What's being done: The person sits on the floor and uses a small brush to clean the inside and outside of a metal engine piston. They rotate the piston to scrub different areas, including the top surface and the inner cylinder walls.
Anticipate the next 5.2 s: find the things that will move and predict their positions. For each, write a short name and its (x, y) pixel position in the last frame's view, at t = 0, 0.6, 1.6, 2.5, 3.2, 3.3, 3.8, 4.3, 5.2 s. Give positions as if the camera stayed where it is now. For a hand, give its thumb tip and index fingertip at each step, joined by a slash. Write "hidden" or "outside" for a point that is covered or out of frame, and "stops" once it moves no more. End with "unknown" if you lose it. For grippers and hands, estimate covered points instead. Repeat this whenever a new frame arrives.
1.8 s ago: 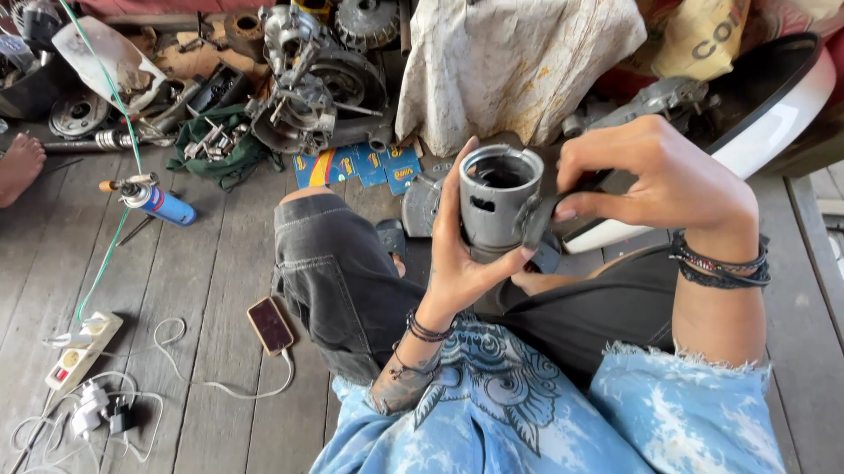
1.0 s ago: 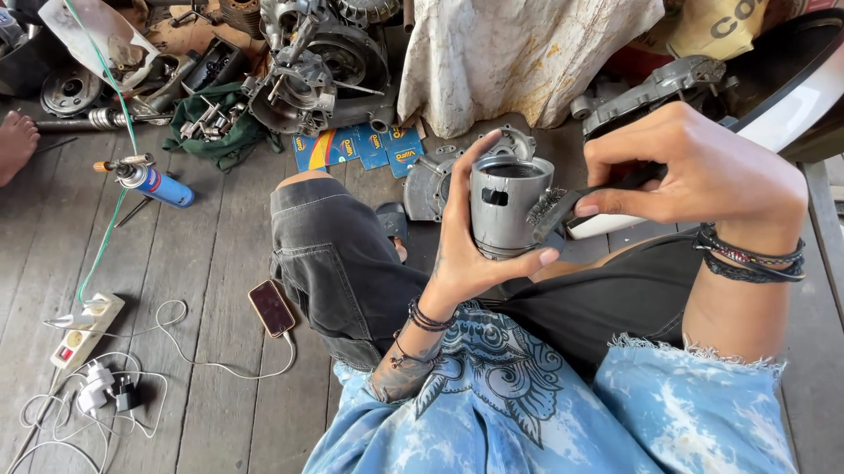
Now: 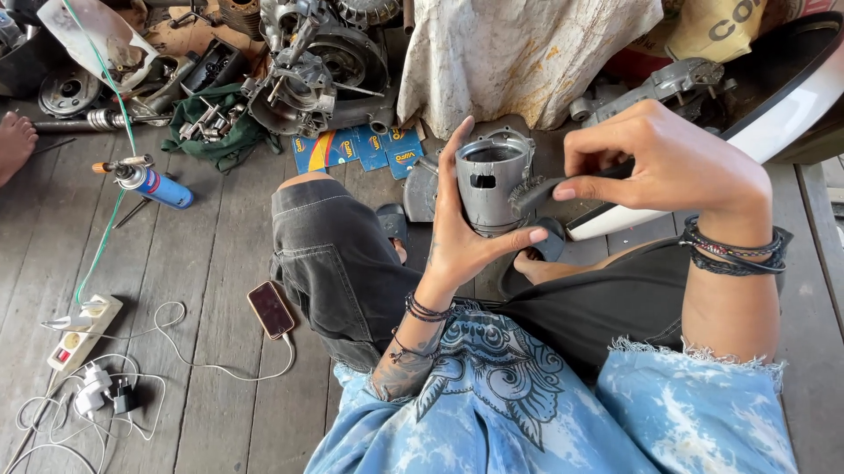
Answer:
silver metal engine piston: (493, 188) (489, 183) (481, 121) (486, 215) (488, 252) (496, 251) (478, 239) (481, 229) (471, 235)
small black-handled brush: (587, 178) (584, 169) (551, 103) (563, 198) (566, 232) (575, 230) (559, 216) (564, 212) (553, 240)
left hand: (544, 230)/(466, 124) (539, 224)/(459, 123) (517, 144)/(459, 80) (523, 249)/(475, 159) (523, 291)/(466, 181) (533, 292)/(472, 180) (523, 280)/(438, 160) (511, 258)/(440, 164) (469, 237)/(461, 185)
right hand: (555, 197)/(587, 189) (550, 185)/(580, 179) (527, 110)/(539, 116) (532, 213)/(550, 207) (542, 249)/(562, 232) (550, 241)/(565, 228) (530, 228)/(552, 223) (536, 224)/(542, 219) (528, 262)/(533, 252)

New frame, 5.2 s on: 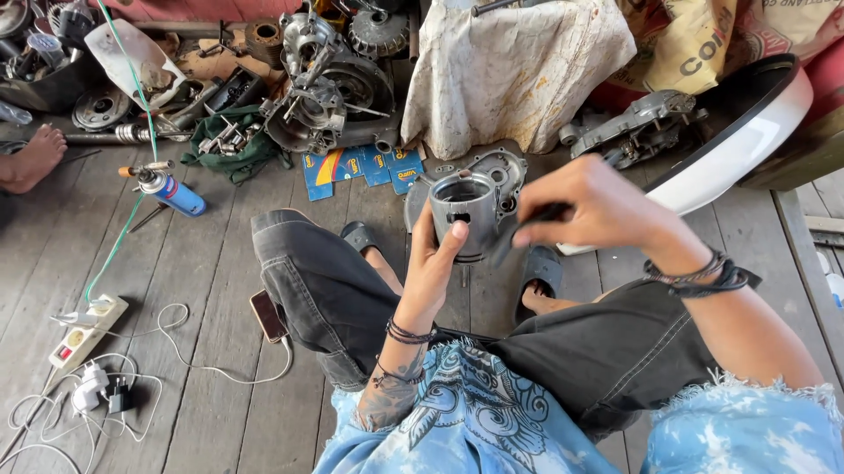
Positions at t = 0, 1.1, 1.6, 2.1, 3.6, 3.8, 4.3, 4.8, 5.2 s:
silver metal engine piston: (464, 216) (462, 217) (474, 223) (476, 221) (472, 229) (461, 228) (471, 232) (464, 235) (467, 238)
small black-handled brush: (538, 219) (540, 242) (546, 254) (524, 276) (537, 280) (530, 278) (540, 276) (517, 284) (528, 273)
left hand: (463, 217)/(456, 172) (452, 219)/(449, 174) (472, 231)/(467, 175) (466, 224)/(470, 173) (464, 224)/(468, 181) (448, 221)/(454, 182) (454, 224)/(468, 182) (445, 221)/(473, 195) (450, 221)/(474, 196)
right hand: (516, 239)/(521, 230) (515, 236)/(518, 235) (529, 242)/(535, 244) (504, 268)/(508, 264) (515, 264)/(523, 274) (510, 258)/(516, 272) (513, 260)/(529, 268) (494, 277)/(510, 281) (499, 260)/(514, 266)

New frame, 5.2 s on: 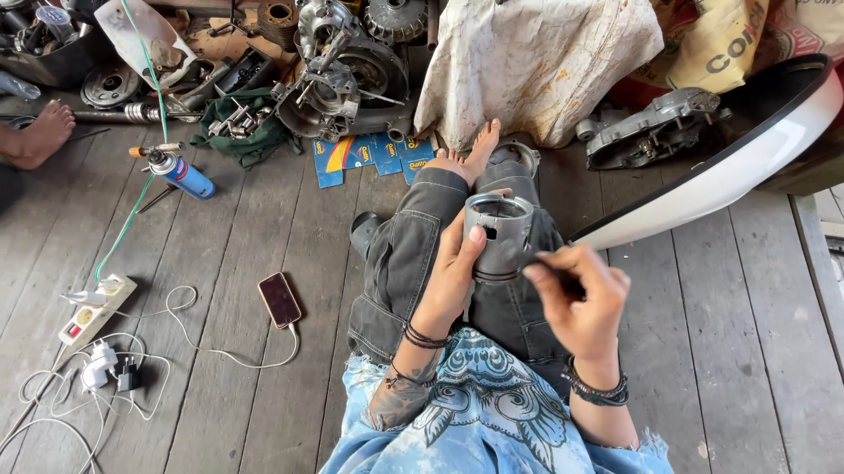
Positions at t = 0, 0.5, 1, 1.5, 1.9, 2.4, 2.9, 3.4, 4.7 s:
small black-handled brush: (559, 275) (563, 274) (559, 288) (570, 269) (569, 265) (550, 285) (547, 287) (561, 277) (581, 265)
left hand: (483, 219)/(506, 193) (490, 216)/(498, 186) (492, 215)/(502, 189) (522, 227)/(516, 196) (508, 216)/(521, 214) (484, 204)/(493, 188) (486, 226)/(503, 198) (494, 230)/(504, 197) (496, 232)/(517, 214)
right hand: (530, 260)/(544, 267) (542, 262)/(553, 271) (537, 272)/(551, 283) (552, 251)/(560, 266) (548, 245)/(558, 260) (517, 271)/(537, 281) (529, 284)/(538, 288) (538, 268)/(546, 274) (563, 247)/(571, 265)

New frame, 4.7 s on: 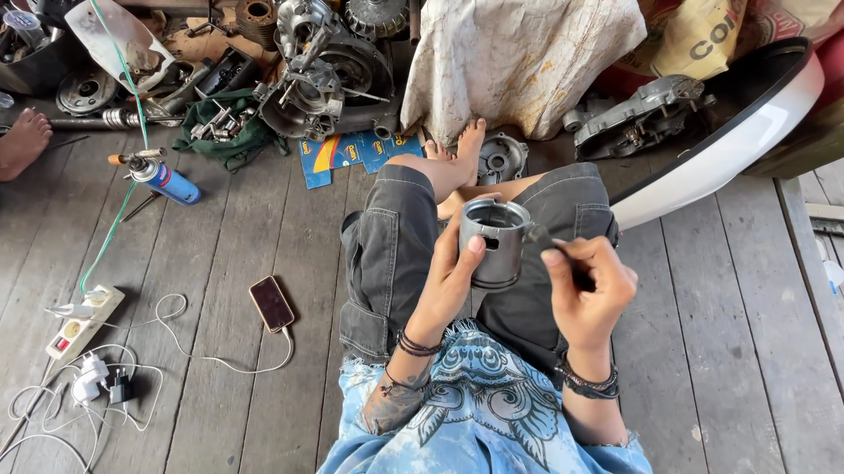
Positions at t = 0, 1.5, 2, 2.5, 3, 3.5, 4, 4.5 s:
small black-handled brush: (568, 259) (567, 280) (561, 256) (555, 269) (541, 273) (570, 252) (580, 252) (570, 264)
left hand: (482, 230)/(503, 209) (480, 239)/(502, 199) (475, 244)/(494, 196) (479, 239)/(494, 195) (489, 244)/(511, 199) (477, 245)/(498, 194) (477, 240)/(506, 194) (464, 249)/(491, 213)
right hand: (550, 241)/(559, 259) (535, 275)/(549, 266) (535, 261)/(550, 249) (524, 278)/(539, 262) (516, 291)/(530, 275) (545, 260)/(559, 248) (551, 257)/(568, 248) (542, 270)/(559, 258)

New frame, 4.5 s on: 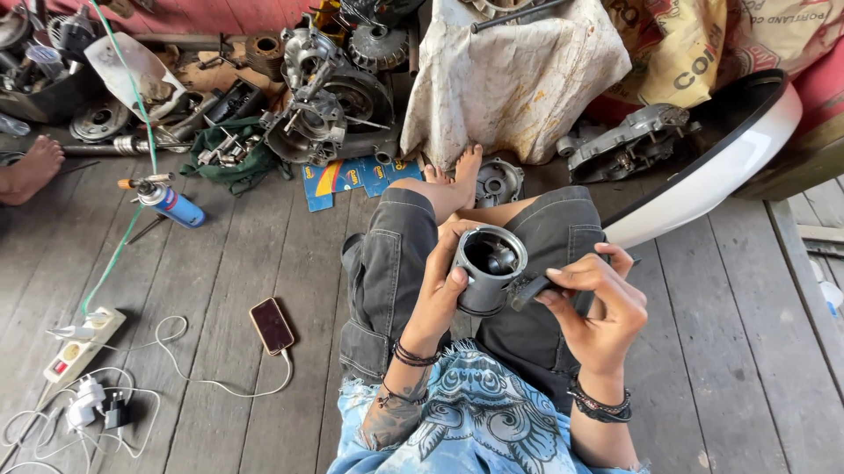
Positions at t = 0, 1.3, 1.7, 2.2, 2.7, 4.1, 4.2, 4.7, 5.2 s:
silver metal engine piston: (488, 269) (475, 256) (480, 254) (487, 253) (498, 265) (509, 269) (512, 270) (520, 285) (515, 275)
small black-handled brush: (561, 282) (554, 277) (546, 287) (540, 306) (564, 304) (563, 317) (558, 328) (574, 320) (569, 327)
left hand: (459, 268)/(485, 234) (442, 261)/(466, 216) (466, 267)/(479, 225) (468, 262)/(479, 214) (482, 273)/(495, 222) (499, 273)/(503, 230) (508, 277)/(509, 236) (528, 306)/(523, 252) (522, 296)/(512, 242)
right hand: (534, 288)/(549, 276) (533, 267)/(545, 278) (523, 284)/(533, 291) (517, 300)/(527, 307) (541, 293)/(548, 303) (542, 310)/(542, 317) (537, 318)/(535, 323) (557, 315)/(556, 323) (551, 320)/(556, 334)

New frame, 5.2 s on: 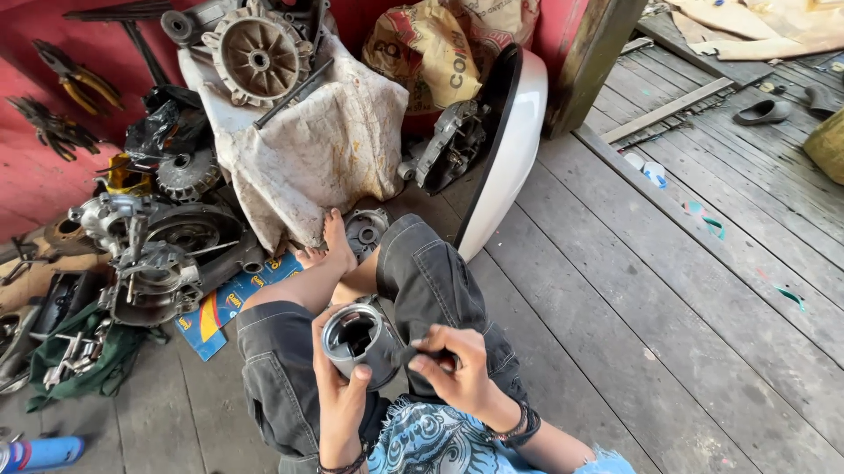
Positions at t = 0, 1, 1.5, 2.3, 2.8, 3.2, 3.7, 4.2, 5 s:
silver metal engine piston: (360, 344) (354, 348) (356, 352) (344, 351) (338, 353) (329, 353) (302, 360) (317, 388) (315, 395)
small black-handled brush: (434, 355) (436, 358) (434, 340) (413, 338) (412, 333) (408, 338) (409, 347) (386, 341) (385, 343)
left hand: (365, 365)/(350, 311) (348, 361)/(336, 307) (342, 354)/(348, 308) (329, 354)/(331, 308) (319, 370)/(322, 309) (317, 366)/(310, 313) (331, 387)/(271, 343) (373, 399)/(298, 379) (370, 410)/(300, 386)
right hand: (411, 362)/(431, 366) (406, 361)/(420, 358) (413, 338)/(426, 335) (385, 343)/(404, 337) (390, 334)/(408, 327) (382, 343)/(403, 340) (382, 341)/(393, 345) (378, 340)/(391, 360) (375, 340)/(396, 362)

